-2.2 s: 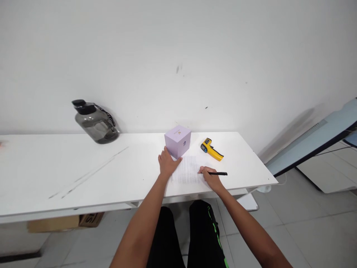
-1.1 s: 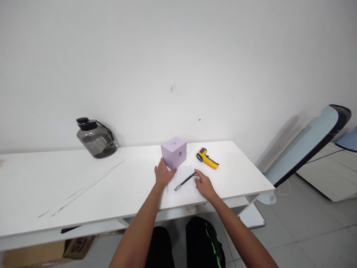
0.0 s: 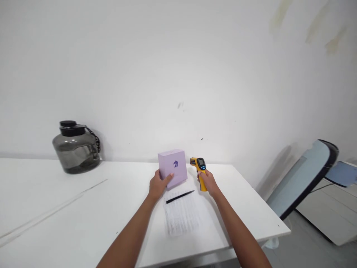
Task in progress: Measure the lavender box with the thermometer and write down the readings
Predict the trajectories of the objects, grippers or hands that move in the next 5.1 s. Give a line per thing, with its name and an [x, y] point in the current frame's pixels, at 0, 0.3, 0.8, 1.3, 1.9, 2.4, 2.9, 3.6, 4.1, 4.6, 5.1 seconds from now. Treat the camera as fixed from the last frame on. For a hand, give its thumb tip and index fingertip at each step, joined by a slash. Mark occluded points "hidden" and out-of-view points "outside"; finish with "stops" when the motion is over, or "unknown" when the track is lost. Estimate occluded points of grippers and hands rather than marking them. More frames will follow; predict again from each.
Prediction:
yellow infrared thermometer: [200, 170] [191, 177] [189, 180] [188, 180] [189, 180] [189, 180] [198, 171] [203, 176] [207, 178] stops
black pen: [180, 197] [180, 197] [180, 197] [180, 197] [180, 197] [180, 197] [180, 197] [180, 197] [182, 190] [191, 200] [185, 194]
right hand: [199, 171]/[198, 174] [185, 185]/[185, 181] [182, 188]/[183, 185] [182, 188]/[182, 184] [183, 187]/[184, 185] [182, 187]/[183, 185] [194, 178]/[199, 167] [203, 182]/[204, 172] [190, 191]/[190, 193] [192, 198]/[181, 198] [191, 195]/[188, 196]

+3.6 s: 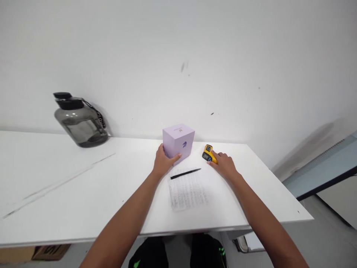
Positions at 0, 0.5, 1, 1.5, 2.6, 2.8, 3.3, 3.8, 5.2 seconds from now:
black pen: [186, 173] [183, 168] [192, 179] [185, 174] [202, 179] [211, 168] [203, 166] stops
right hand: [209, 161]/[212, 151] [194, 168]/[195, 171] [196, 176]/[184, 174] [196, 173]/[192, 173] [196, 171]/[192, 167] [197, 163]/[191, 164] [190, 166]/[192, 174] stops

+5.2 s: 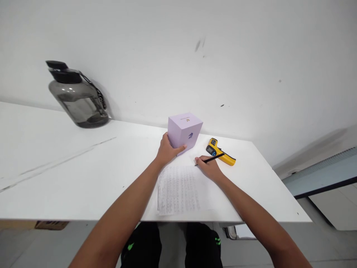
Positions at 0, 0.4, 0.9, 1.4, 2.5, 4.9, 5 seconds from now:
lavender box: [185, 132] [185, 132] [184, 132] [184, 133] [189, 136] [193, 137] [193, 138]
yellow infrared thermometer: [219, 152] [219, 152] [219, 152] [216, 150] hidden [226, 144] [226, 143]
black pen: [210, 160] [215, 160] [191, 174] [183, 171] stops
left hand: [186, 146]/[172, 133] [186, 146]/[172, 133] [185, 146]/[171, 134] [186, 146]/[171, 133] [191, 148]/[177, 137] [192, 153]/[179, 140] [192, 153]/[179, 140]
right hand: [196, 158]/[196, 166] [200, 154]/[199, 162] [197, 163]/[190, 156] [211, 154]/[220, 149] unknown

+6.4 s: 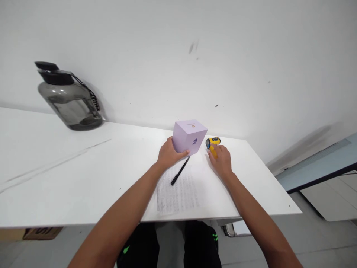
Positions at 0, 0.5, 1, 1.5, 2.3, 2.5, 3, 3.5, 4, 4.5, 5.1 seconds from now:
lavender box: [190, 138] [186, 134] [182, 133] [184, 135] [185, 135] [185, 136] [184, 135] stops
black pen: [180, 171] [181, 172] [195, 166] [210, 170] [207, 161] [208, 162] [207, 161] [208, 162] [209, 161] [206, 169] [188, 171]
left hand: [189, 151]/[176, 139] [186, 146]/[172, 136] [183, 144]/[170, 135] [184, 145]/[171, 135] [185, 146]/[171, 135] [185, 146]/[171, 136] [185, 145]/[172, 136] stops
right hand: [209, 152]/[209, 145] [193, 165]/[186, 158] [202, 156]/[198, 150] [194, 159]/[192, 159] [193, 160]/[195, 169] [193, 159]/[195, 167] [193, 160]/[194, 167] [194, 159]/[195, 168] [194, 159]/[196, 168] [195, 159]/[194, 157] [202, 153]/[201, 147]

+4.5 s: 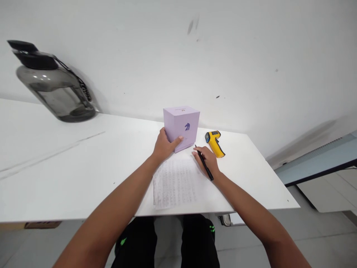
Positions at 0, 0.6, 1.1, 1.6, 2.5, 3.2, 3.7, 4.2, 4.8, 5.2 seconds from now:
yellow infrared thermometer: [214, 143] [214, 143] [214, 139] [201, 143] [203, 142] [203, 143] [207, 142] [207, 142] [216, 141] [217, 144]
black pen: [204, 164] [185, 166] stops
right hand: [194, 153]/[192, 151] [201, 148]/[200, 142] [210, 146]/[215, 143] [194, 154]/[197, 151] [192, 151]/[194, 150] [192, 151]/[194, 151] [190, 156]/[199, 141] [190, 156]/[196, 141] [212, 146]/[216, 142] [205, 151]/[200, 148]

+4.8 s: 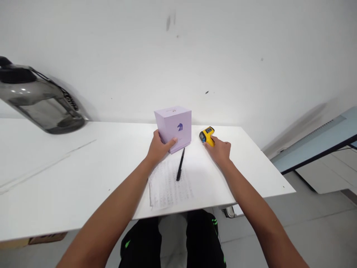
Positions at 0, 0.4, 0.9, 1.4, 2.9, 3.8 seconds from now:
black pen: [181, 165] [181, 165] [176, 157] hidden [203, 156] [204, 156]
right hand: [206, 143]/[210, 137] [200, 148]/[195, 145] [188, 153]/[184, 152] unknown

